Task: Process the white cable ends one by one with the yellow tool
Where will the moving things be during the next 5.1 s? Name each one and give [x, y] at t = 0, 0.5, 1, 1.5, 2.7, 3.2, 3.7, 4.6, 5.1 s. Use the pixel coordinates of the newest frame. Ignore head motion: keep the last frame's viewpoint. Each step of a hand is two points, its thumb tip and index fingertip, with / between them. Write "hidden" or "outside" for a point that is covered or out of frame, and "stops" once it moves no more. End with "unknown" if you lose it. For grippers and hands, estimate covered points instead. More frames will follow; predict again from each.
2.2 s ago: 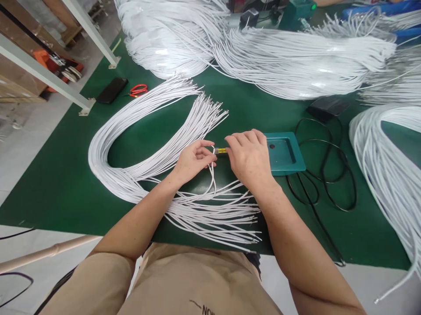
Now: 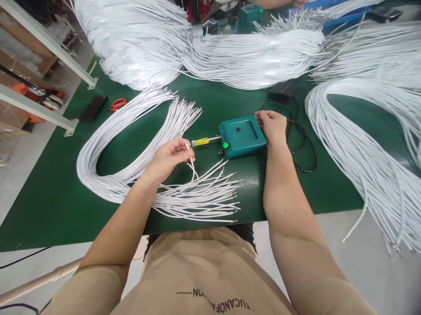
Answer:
small bunch of white cables: hidden hidden hidden [166, 171] [173, 159] [173, 154] [174, 152] [172, 132] [177, 155]
single white cable: [193, 168] [206, 167] [206, 167] hidden hidden hidden hidden hidden hidden
single white cable: hidden hidden hidden hidden hidden hidden hidden [195, 111] [189, 156]
left hand: [195, 153]/[191, 149] [159, 208]/[165, 180] [160, 210]/[164, 192] [160, 182]/[163, 170] [181, 163]/[172, 155] [171, 164]/[174, 157] [171, 159]/[173, 156] [187, 125]/[193, 123] [191, 140]/[186, 143]
right hand: [260, 112]/[255, 114] [259, 114]/[252, 117] [257, 115]/[252, 119] [257, 116]/[252, 119] [257, 116]/[252, 119] [257, 117]/[253, 120] [264, 106]/[257, 108] [191, 115]/[189, 122] [183, 128]/[186, 132]

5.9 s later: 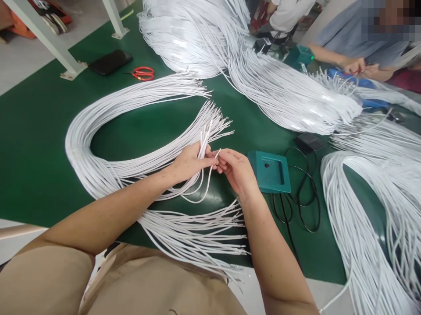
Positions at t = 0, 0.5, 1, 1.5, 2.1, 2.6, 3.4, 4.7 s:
left hand: [219, 161]/[209, 155] [218, 167]/[213, 162] [217, 162]/[217, 149] [217, 161]/[222, 149] [216, 162]/[217, 149] [214, 163]/[214, 150] [212, 165]/[213, 153] [204, 137]/[201, 138]
right hand: [219, 151]/[218, 158] [222, 147]/[218, 161] [225, 145]/[217, 153] [219, 151]/[216, 153] [223, 155]/[221, 160] [224, 157]/[222, 155] [234, 160]/[230, 162] [205, 183]/[208, 195]

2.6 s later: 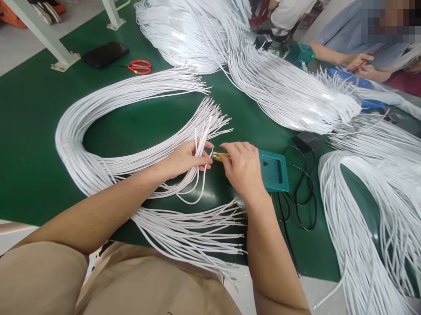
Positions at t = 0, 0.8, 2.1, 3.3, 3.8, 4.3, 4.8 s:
small bunch of white cables: [197, 161] [198, 161] [189, 154] [196, 161] stops
single white cable: [204, 179] [206, 178] [204, 175] [211, 199] stops
left hand: [212, 161]/[213, 147] [210, 163]/[211, 150] [202, 133]/[200, 134] [214, 162]/[207, 153] [214, 160]/[208, 153] [213, 160]/[216, 146] [212, 162]/[212, 149]
right hand: [223, 154]/[220, 152] [232, 157]/[228, 159] [203, 181]/[206, 192] [221, 143]/[215, 149] [220, 145]/[215, 152] [217, 150]/[214, 158] [231, 159]/[228, 160]

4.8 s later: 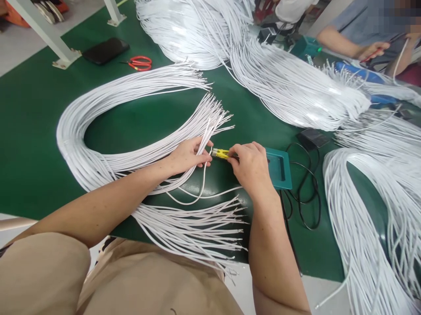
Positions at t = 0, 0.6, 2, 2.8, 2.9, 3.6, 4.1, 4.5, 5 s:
left hand: [213, 159]/[213, 146] [213, 160]/[214, 148] [212, 147]/[204, 145] [215, 156]/[206, 150] [215, 156]/[205, 150] [216, 154]/[209, 147] [217, 156]/[218, 147] [214, 157]/[216, 145] [213, 159]/[214, 147]
right hand: [233, 156]/[229, 157] [241, 148]/[243, 143] [208, 153]/[210, 160] [217, 147]/[218, 152] [218, 146]/[220, 152] [222, 142]/[218, 152] [219, 153]/[219, 158] [216, 150]/[214, 157] [233, 157]/[229, 158]

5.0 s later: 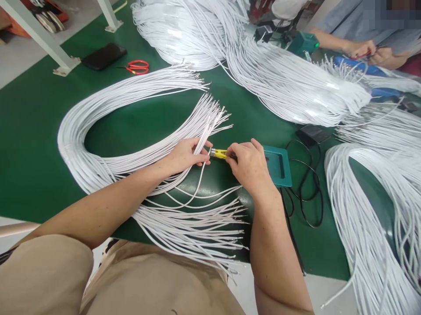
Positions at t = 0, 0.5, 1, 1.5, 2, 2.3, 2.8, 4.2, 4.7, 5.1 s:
single white cable: [201, 176] [200, 177] [197, 174] [192, 198] hidden hidden hidden hidden hidden hidden
single white cable: hidden hidden hidden hidden [213, 173] [212, 173] [205, 173] [203, 173] stops
left hand: [211, 158]/[212, 146] [210, 157]/[211, 147] [207, 153]/[207, 142] [210, 147]/[210, 145] [215, 159]/[207, 153] [217, 158]/[205, 154] [216, 155]/[207, 153] [215, 154]/[219, 138] [215, 153]/[216, 140] [214, 154]/[215, 141]
right hand: [231, 156]/[228, 157] [231, 152]/[230, 153] [221, 151]/[216, 149] [195, 190]/[200, 202] [210, 146]/[214, 155] [212, 145]/[214, 149] [218, 142]/[215, 143] [218, 142]/[214, 146] [216, 147]/[213, 149] [225, 149]/[220, 148]

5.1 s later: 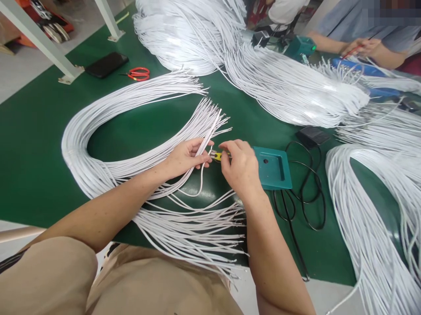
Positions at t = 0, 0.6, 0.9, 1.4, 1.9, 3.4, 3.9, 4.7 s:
single white cable: [201, 178] [203, 179] [203, 180] [201, 177] [184, 204] hidden hidden hidden
left hand: [213, 158]/[214, 144] [210, 162]/[209, 150] [211, 164]/[210, 153] [208, 157]/[207, 142] [209, 149]/[209, 149] [214, 155]/[206, 153] [215, 158]/[205, 155] [214, 155]/[218, 143]
right hand: [224, 152]/[219, 152] [230, 156]/[225, 156] [229, 155]/[227, 152] [231, 149]/[230, 143] [188, 200]/[193, 209] [217, 145]/[216, 151] [223, 137]/[214, 152] [218, 148]/[215, 156]

